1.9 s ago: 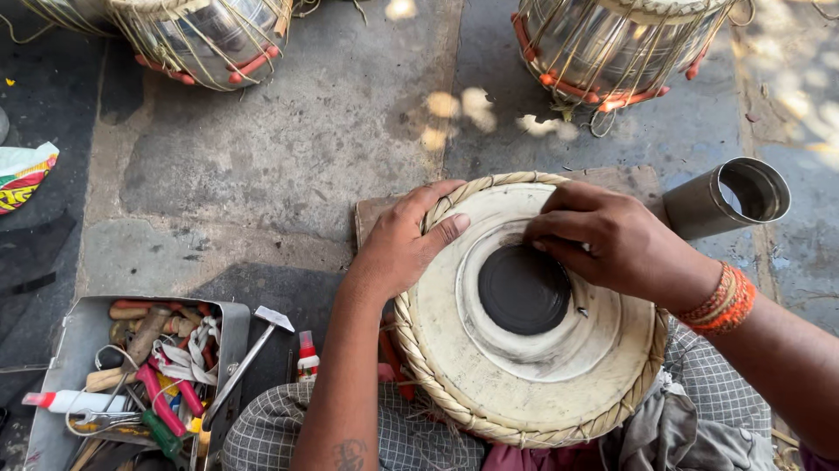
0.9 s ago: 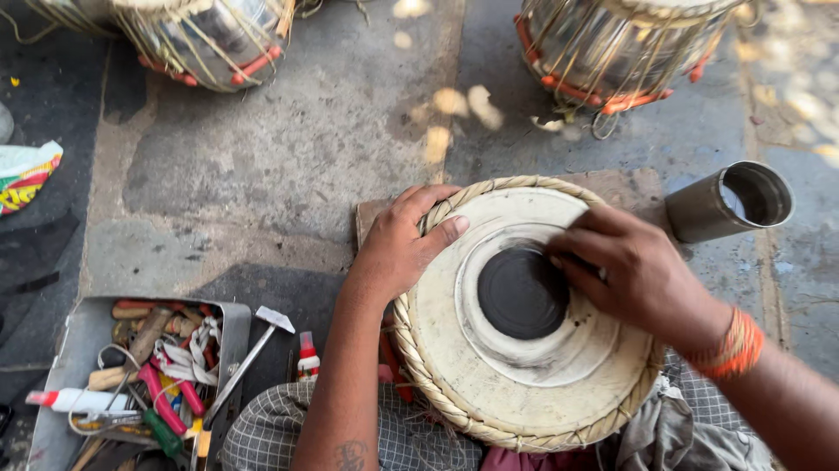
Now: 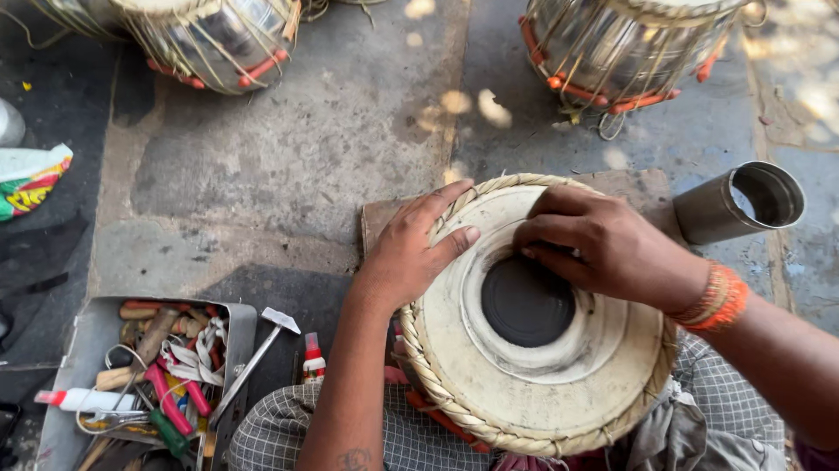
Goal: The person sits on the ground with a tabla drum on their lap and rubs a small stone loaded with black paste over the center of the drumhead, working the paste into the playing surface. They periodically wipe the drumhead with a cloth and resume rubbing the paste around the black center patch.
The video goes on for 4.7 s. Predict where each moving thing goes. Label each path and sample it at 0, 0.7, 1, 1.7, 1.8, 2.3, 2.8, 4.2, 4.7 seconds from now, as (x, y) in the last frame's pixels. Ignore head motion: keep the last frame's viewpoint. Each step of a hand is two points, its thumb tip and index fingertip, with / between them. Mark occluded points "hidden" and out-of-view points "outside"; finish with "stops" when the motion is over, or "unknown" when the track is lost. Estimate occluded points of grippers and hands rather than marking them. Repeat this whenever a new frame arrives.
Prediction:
tabla drum with cream head and black center: (536, 318) (533, 312) (536, 318) (518, 308) (521, 310) (505, 304) (490, 284) (531, 301) (525, 291)
small dark rubbing tool: (551, 249) (594, 256) (572, 262) (769, 189) (772, 184) (755, 175) hidden (565, 257) (624, 280)
left hand: (477, 233)/(464, 182) (474, 227)/(457, 186) (477, 229)/(463, 191) (442, 226)/(418, 180) (448, 225)/(427, 178) (427, 237)/(414, 201) (412, 216)/(405, 192) (467, 206)/(453, 174) (450, 195)/(432, 178)
right hand: (535, 257)/(523, 239) (569, 271)/(560, 253) (558, 271)/(548, 250) (745, 170)/(736, 166) (758, 166)/(752, 162) (748, 175)/(755, 167) outside (557, 264)/(545, 244) (600, 286)/(599, 268)

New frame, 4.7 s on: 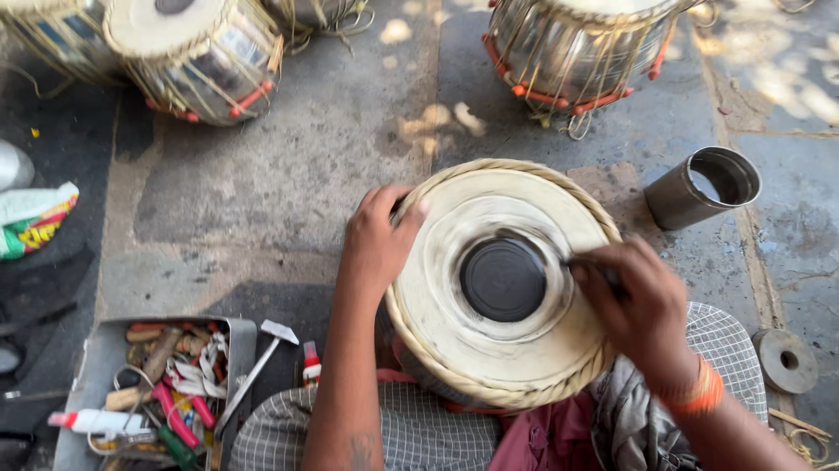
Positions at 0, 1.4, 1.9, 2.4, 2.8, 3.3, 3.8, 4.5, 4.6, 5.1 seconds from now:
tabla drum with cream head and black center: (505, 288) (487, 273) (487, 273) (491, 273) (498, 285) (499, 282) (499, 269) (502, 287) (500, 287) (495, 290)
small dark rubbing tool: (593, 268) (559, 205) (550, 202) (557, 210) (511, 228) (517, 232) (577, 252) (546, 236) (568, 259) (573, 235)
left hand: (427, 203)/(411, 189) (523, 412)/(522, 397) outside (412, 200)/(404, 174) (417, 203)/(414, 173) (417, 199)/(415, 169) (404, 199)/(399, 178) (429, 205)/(418, 174) (431, 204)/(417, 176) (436, 209)/(402, 167)
right hand: (571, 276)/(569, 259) (538, 212)/(534, 198) (533, 209)/(526, 194) (541, 220)/(533, 205) (498, 238)/(485, 226) (519, 242)/(506, 228) (553, 260)/(554, 244) (538, 248)/(527, 233) (551, 271)/(542, 256) (555, 241)/(550, 225)

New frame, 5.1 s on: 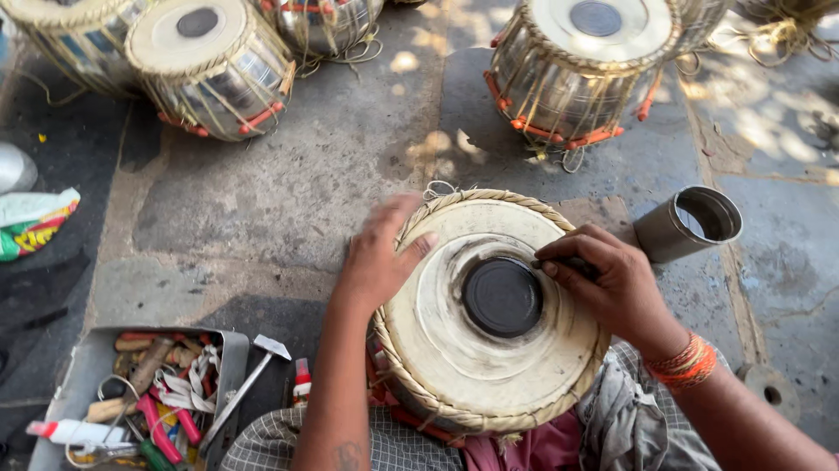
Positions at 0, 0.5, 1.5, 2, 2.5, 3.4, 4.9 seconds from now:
tabla drum with cream head and black center: (490, 314) (502, 320) (503, 327) (501, 329) (501, 326) (494, 317) (498, 324)
small dark rubbing tool: (568, 264) (526, 259) (541, 248) (537, 262) (554, 259) (580, 306) (565, 261)
left hand: (438, 233)/(406, 191) (441, 243)/(427, 202) (448, 250)/(431, 205) (446, 252)/(428, 209) (449, 244)/(432, 204) (434, 247)/(414, 209) (449, 243)/(416, 193)
right hand: (550, 269)/(545, 254) (518, 268)/(502, 255) (523, 258)/(511, 244) (526, 275)/(511, 260) (536, 272)/(527, 259) (558, 311)/(556, 295) (552, 269)/(547, 252)

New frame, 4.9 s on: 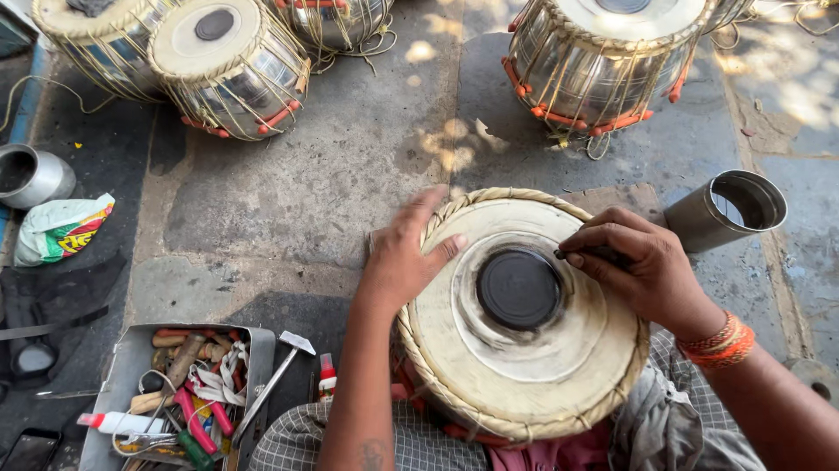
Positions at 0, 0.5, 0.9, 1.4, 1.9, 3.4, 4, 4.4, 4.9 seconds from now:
small dark rubbing tool: (591, 254) (541, 249) (587, 350) (584, 254) (523, 254) (535, 252) (594, 307) (591, 252) (549, 271)
left hand: (469, 237)/(434, 187) (470, 250)/(455, 199) (468, 244)/(440, 206) (464, 239)/(442, 196) (469, 247)/(450, 213) (478, 248)/(460, 199) (468, 245)/(436, 213) (478, 243)/(454, 197) (479, 248)/(457, 201)
right hand: (577, 262)/(572, 244) (529, 260)/(519, 247) (574, 339)/(569, 322) (568, 263)/(558, 246) (507, 267)/(494, 256) (522, 263)/(507, 250) (583, 312)/(581, 296) (570, 262)/(562, 246) (537, 280)/(521, 263)

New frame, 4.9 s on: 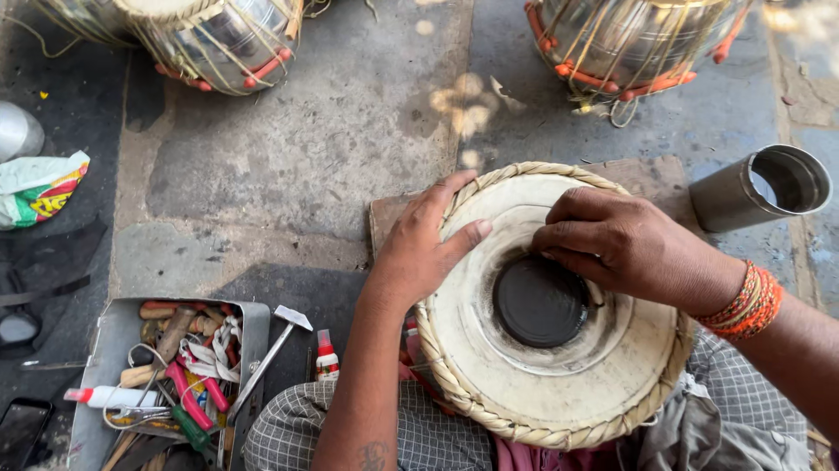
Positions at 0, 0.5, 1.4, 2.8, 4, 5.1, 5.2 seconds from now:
tabla drum with cream head and black center: (552, 306) (544, 294) (550, 303) (548, 302) (541, 297) (531, 293) (533, 296)
small dark rubbing tool: (570, 253) (619, 310) (574, 256) (579, 258) (555, 254) (607, 240) (584, 239)
left hand: (492, 224)/(469, 170) (479, 216)/(445, 175) (483, 223)/(468, 169) (481, 222)/(460, 177) (476, 222)/(461, 168) (470, 213)/(452, 162) (470, 215)/(452, 167)
right hand: (556, 263)/(540, 243) (603, 312)/(603, 293) (563, 266)/(546, 245) (576, 271)/(560, 250) (549, 264)/(530, 245) (585, 250)/(577, 226) (566, 248)/(554, 227)

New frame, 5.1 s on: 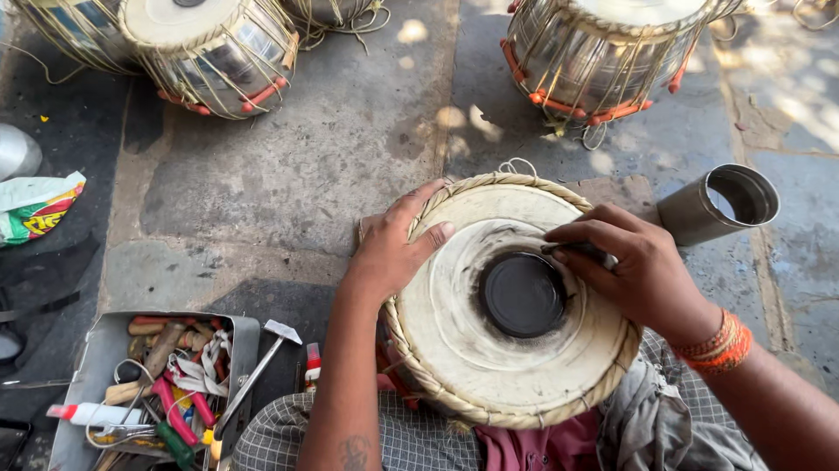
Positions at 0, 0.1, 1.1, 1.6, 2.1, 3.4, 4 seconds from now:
small dark rubbing tool: (578, 250) (557, 249) (595, 259) (542, 252) (600, 297) (595, 305) (583, 238)
left hand: (453, 228)/(436, 181) (453, 229)/(436, 185) (456, 222)/(420, 171) (459, 235)/(438, 188) (453, 227)/(428, 192) (450, 236)/(422, 209) (449, 243)/(407, 186)
right hand: (559, 259)/(550, 237) (541, 257)/(529, 238) (574, 261)/(570, 243) (530, 263)/(513, 242) (576, 300)/(571, 285) (576, 312)/(575, 297) (564, 248)/(558, 232)

